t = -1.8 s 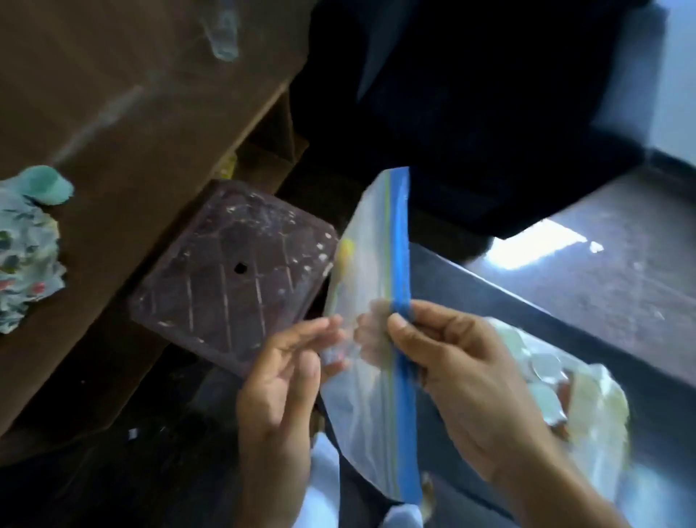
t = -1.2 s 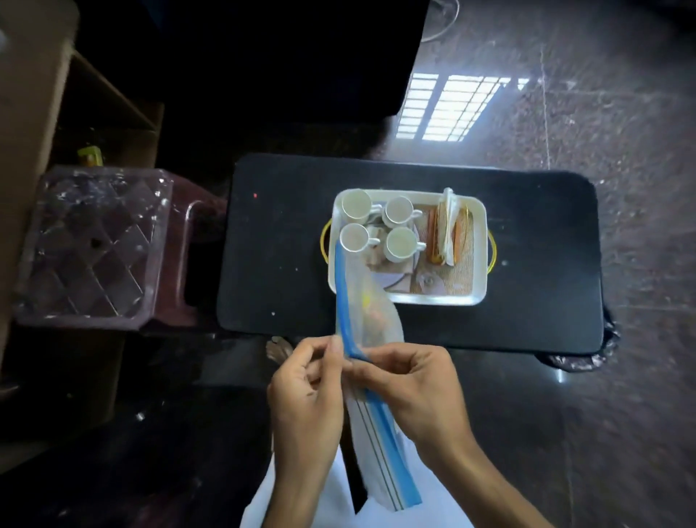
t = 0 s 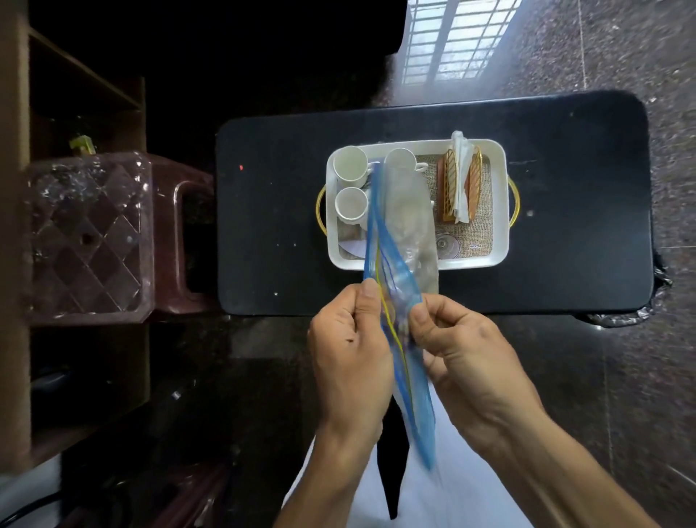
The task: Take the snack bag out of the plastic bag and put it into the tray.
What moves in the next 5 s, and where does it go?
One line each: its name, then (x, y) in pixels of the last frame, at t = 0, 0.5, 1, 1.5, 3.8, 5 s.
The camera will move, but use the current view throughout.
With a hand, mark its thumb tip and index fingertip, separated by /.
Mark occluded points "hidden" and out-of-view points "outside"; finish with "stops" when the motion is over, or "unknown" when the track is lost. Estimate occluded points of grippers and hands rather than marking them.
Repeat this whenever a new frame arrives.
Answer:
clear zip bag with blue seal: (400, 288) (384, 285) (315, 319) (325, 326) (513, 327) (460, 302)
yellow soya chunks packet: hidden (403, 272) (330, 265) (293, 279) (599, 224) outside
maroon mixture snack packet: hidden (369, 280) (325, 306) (298, 326) (500, 298) (530, 291)
green and white snack packet: hidden (395, 294) (349, 327) (314, 333) (540, 314) hidden
left hand: (366, 276)/(398, 309) (275, 246)/(319, 257) (248, 278)/(282, 289) (249, 303)/(272, 302) (446, 299)/(465, 280) (426, 312)/(422, 278)
right hand: (400, 306)/(393, 317) (486, 268)/(461, 253) (373, 310)/(363, 310) (419, 305)/(430, 294) (629, 228)/(634, 228) (563, 317)/(546, 272)

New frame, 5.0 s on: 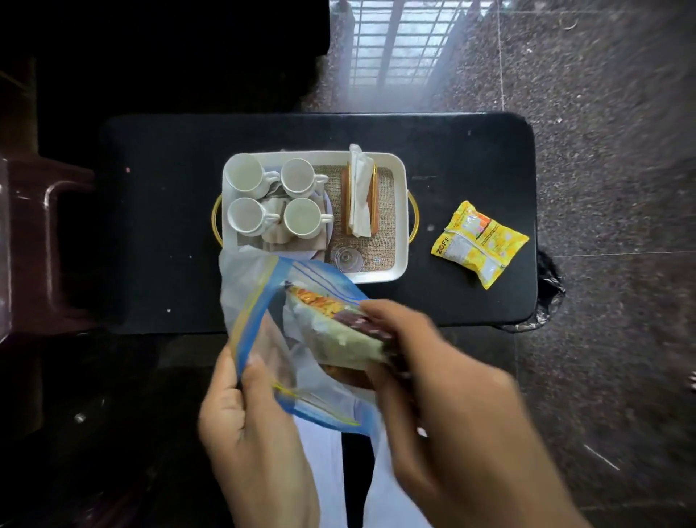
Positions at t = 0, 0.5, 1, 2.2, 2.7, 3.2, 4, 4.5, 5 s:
clear zip bag with blue seal: (299, 337) (319, 346) (338, 353) hidden hidden (368, 358) (394, 356) (411, 368) (513, 302)
maroon mixture snack packet: (346, 332) (505, 253) (447, 264) stops
green and white snack packet: hidden hidden (359, 330) hidden hidden (535, 174) (466, 209) stops
right hand: (366, 364)/(347, 317) (530, 240)/(531, 210) (459, 251)/(451, 232) unknown

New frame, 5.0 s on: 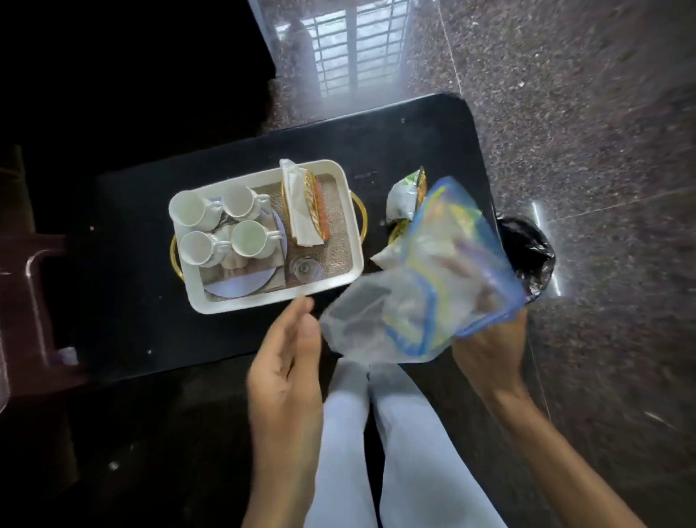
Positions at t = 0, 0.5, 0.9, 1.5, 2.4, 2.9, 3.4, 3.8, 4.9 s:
clear zip bag with blue seal: (430, 283) (494, 292) (580, 254) (578, 246) hidden hidden hidden hidden hidden
maroon mixture snack packet: (389, 257) (389, 257) (389, 257) (389, 257) (389, 257) (389, 257) (389, 257) (400, 267) hidden
left hand: (312, 313)/(310, 293) (506, 299)/(481, 273) (560, 263)/(567, 240) (570, 244)/(556, 241) (537, 278)/(541, 266) (511, 301)/(523, 285) (374, 366)/(379, 353) (322, 372)/(325, 360) unknown
right hand: (437, 303)/(445, 276) (508, 318)/(479, 297) (608, 275)/(623, 233) (585, 257)/(580, 227) (498, 274)/(502, 254) (539, 238)/(539, 223) (428, 279)/(418, 247) (423, 275)/(413, 256) unknown

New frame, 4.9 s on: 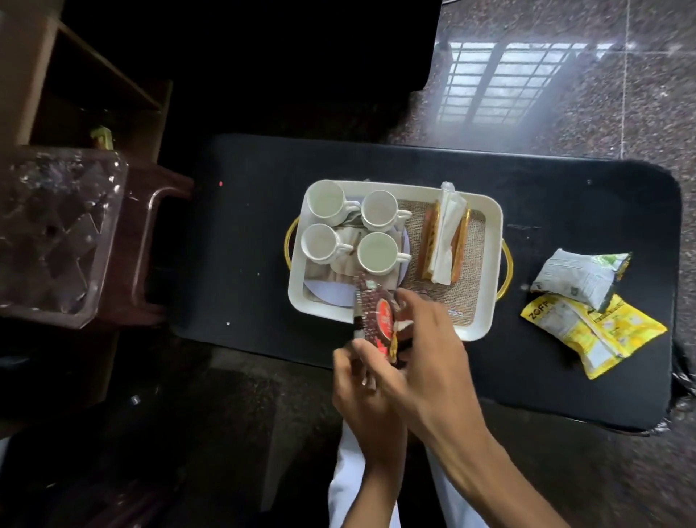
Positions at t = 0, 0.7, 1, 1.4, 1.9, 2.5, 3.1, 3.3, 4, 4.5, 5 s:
green and white snack packet: (582, 277) (582, 277) (582, 277) (582, 277) (582, 277) (576, 269) (438, 326) (409, 338) (377, 317) stops

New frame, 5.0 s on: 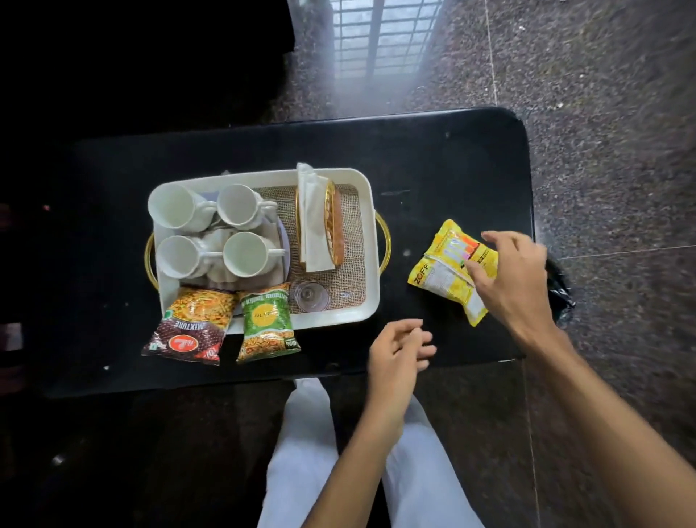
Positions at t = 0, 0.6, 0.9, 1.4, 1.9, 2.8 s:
yellow soya chunks packet: (457, 270) (453, 268) (429, 286) (367, 313) (338, 329) (330, 309)
left hand: (417, 331)/(424, 324) (402, 293)/(416, 300) (360, 275)/(409, 286) (337, 310)/(332, 285) (316, 330)/(309, 308) (315, 353)/(303, 330)
right hand: (469, 264)/(485, 239) (467, 269)/(467, 250) (480, 297)/(467, 280) (417, 306)/(413, 289) (346, 335)/(364, 305) (347, 313)/(364, 290)

